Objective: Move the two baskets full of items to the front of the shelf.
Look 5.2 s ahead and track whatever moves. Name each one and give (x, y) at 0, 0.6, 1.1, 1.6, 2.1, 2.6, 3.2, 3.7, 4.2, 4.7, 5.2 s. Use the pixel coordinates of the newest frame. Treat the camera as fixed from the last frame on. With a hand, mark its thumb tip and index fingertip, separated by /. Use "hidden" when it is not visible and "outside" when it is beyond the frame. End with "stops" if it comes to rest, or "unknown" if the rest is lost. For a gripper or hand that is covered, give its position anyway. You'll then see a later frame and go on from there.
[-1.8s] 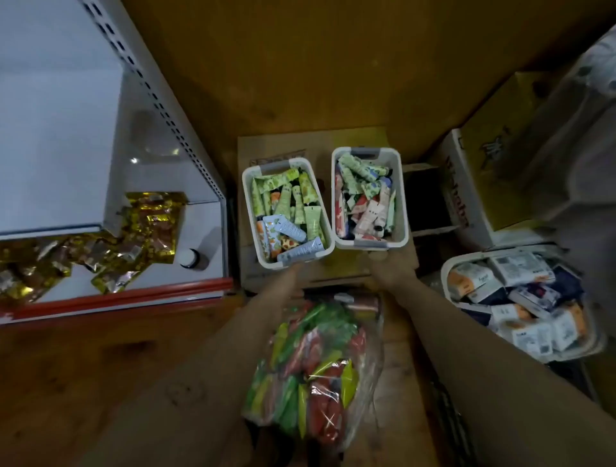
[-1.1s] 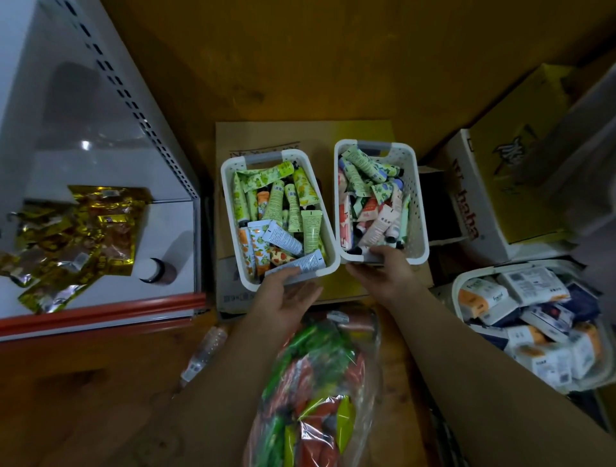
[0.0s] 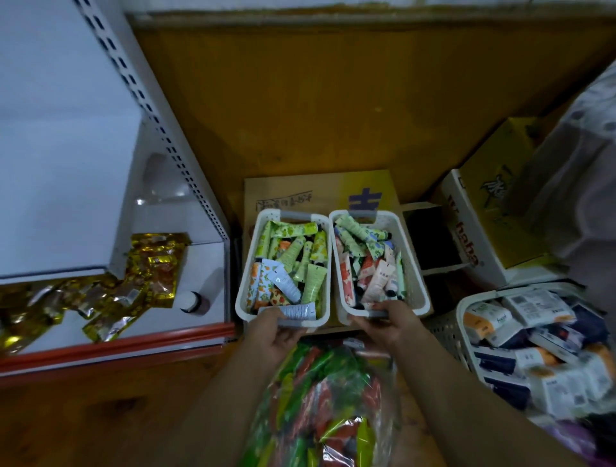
white basket of green and blue tubes: (285, 268) (305, 77) hidden hidden hidden hidden hidden hidden hidden hidden hidden
white basket of pink and green tubes: (378, 264) outside hidden hidden hidden hidden hidden hidden hidden hidden hidden
left hand: (291, 313)/(285, 306) (314, 196)/(305, 186) unknown
right hand: (371, 313)/(370, 299) outside/(571, 200) unknown

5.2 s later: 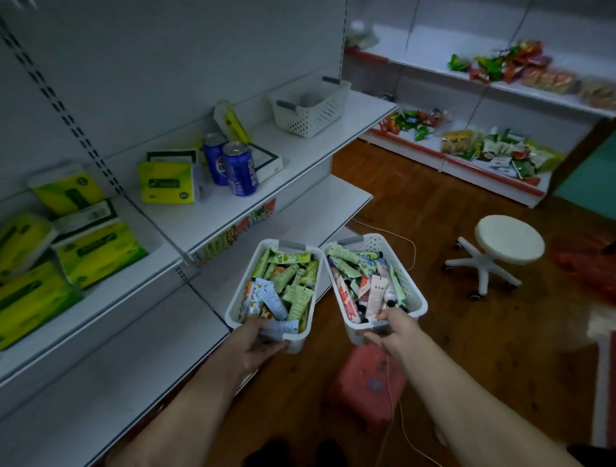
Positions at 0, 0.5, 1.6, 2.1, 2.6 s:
white basket of green and blue tubes: (275, 292) (277, 254) (300, 241) (279, 276) hidden
white basket of pink and green tubes: (372, 285) (358, 250) (352, 210) (324, 219) hidden
left hand: (277, 327)/(278, 322) (275, 283)/(278, 282) (307, 262)/(307, 264) (286, 304)/(284, 303) unknown
right hand: (378, 327)/(380, 312) (359, 282)/(362, 272) (363, 228)/(359, 226) (345, 224)/(342, 223) unknown

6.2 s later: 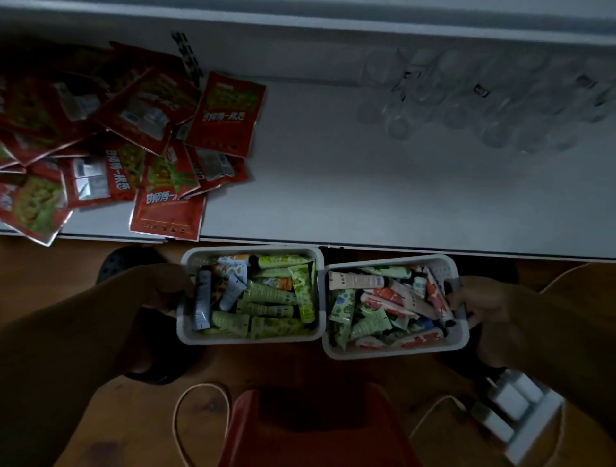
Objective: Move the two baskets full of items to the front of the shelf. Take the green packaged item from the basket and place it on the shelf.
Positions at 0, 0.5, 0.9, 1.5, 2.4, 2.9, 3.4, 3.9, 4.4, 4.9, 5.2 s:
white basket of green and blue tubes: hidden hidden hidden (244, 307) (257, 298) (257, 298) (257, 298) (257, 298) (257, 298) hidden hidden
white basket of pink and green tubes: (395, 306) (394, 309) (389, 307) (381, 306) (406, 310) (406, 310) (406, 310) (406, 310) (406, 310) hidden hidden
yellow-green hand cream tube: (269, 295) (269, 295) (269, 295) (269, 295) (269, 295) (269, 295) (270, 272) (270, 250) hidden hidden hidden
green leaf-patterned hand cream tube: hidden hidden hidden hidden hidden hidden (293, 272) (296, 255) (267, 108) hidden hidden
right hand: (452, 313)/(436, 305) (439, 306)/(441, 311) unknown

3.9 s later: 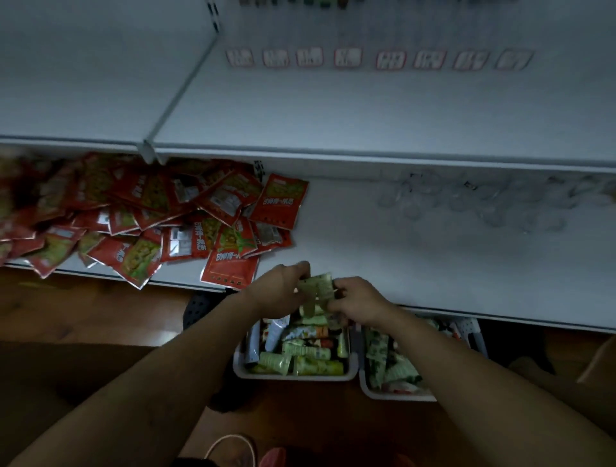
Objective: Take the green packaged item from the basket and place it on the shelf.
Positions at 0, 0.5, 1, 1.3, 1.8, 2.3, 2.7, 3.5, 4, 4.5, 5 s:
yellow-green hand cream tube: (310, 292) (293, 128) outside outside outside outside outside outside outside outside outside
green leaf-patterned hand cream tube: (329, 300) (326, 191) outside outside outside outside outside outside outside outside outside
left hand: (308, 293)/(304, 284) (315, 131)/(297, 124) outside outside outside outside outside outside outside outside outside
right hand: (327, 309)/(322, 303) (295, 182)/(304, 182) outside outside outside outside outside outside outside outside outside

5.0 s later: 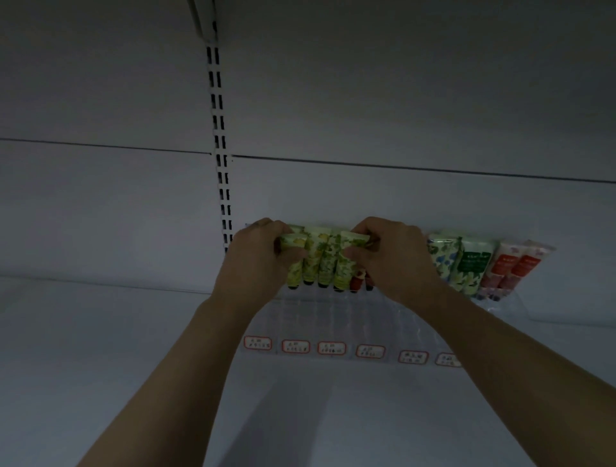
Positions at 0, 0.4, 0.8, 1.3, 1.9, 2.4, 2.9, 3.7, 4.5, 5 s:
yellow-green hand cream tube: (295, 260) (295, 260) (293, 260) (308, 257) (294, 264) stops
green leaf-patterned hand cream tube: (347, 261) (348, 260) (343, 259) (345, 244) (324, 261) (324, 267) stops
left hand: (305, 248)/(293, 233) (295, 247)/(296, 244) (290, 246)/(291, 244) (296, 247)/(299, 246) (292, 248)/(289, 234) (292, 250)/(292, 244) (291, 250)/(292, 247) (310, 363)/(298, 308) outside outside
right hand: (344, 244)/(352, 239) (343, 243)/(350, 240) (336, 241)/(344, 235) (341, 225)/(353, 221) (314, 248)/(322, 235) (316, 254)/(325, 238) (324, 255)/(331, 247) (397, 394)/(411, 307) outside outside

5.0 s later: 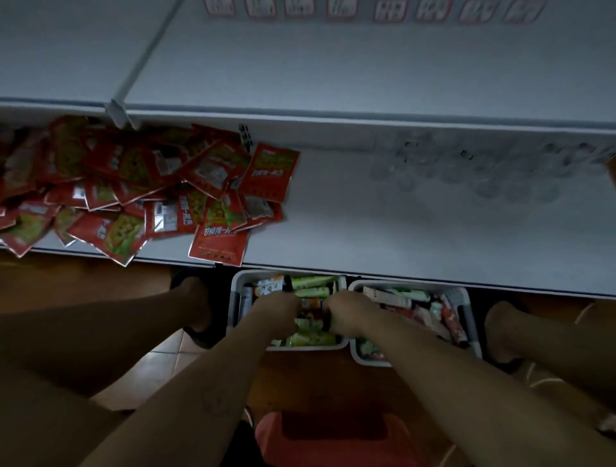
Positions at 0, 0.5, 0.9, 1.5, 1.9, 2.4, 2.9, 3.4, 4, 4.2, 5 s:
yellow-green hand cream tube: (311, 339) (318, 317) (325, 299) (334, 301) (341, 284) (337, 252) (356, 220) (349, 136) hidden hidden outside
green leaf-patterned hand cream tube: hidden hidden hidden hidden (315, 288) (317, 245) (325, 244) (294, 132) outside hidden outside
left hand: (295, 324)/(296, 309) (299, 325)/(298, 318) (296, 302)/(294, 294) (303, 330)/(298, 308) (302, 286)/(303, 281) (317, 253)/(304, 238) (316, 251)/(319, 240) (310, 133)/(294, 141) outside outside outside
right hand: (335, 322)/(329, 320) (326, 324)/(314, 321) (318, 308)/(331, 306) (323, 305)/(334, 305) (327, 277)/(339, 288) (319, 253)/(317, 241) (316, 216)/(329, 226) (322, 138)/(309, 126) outside outside outside

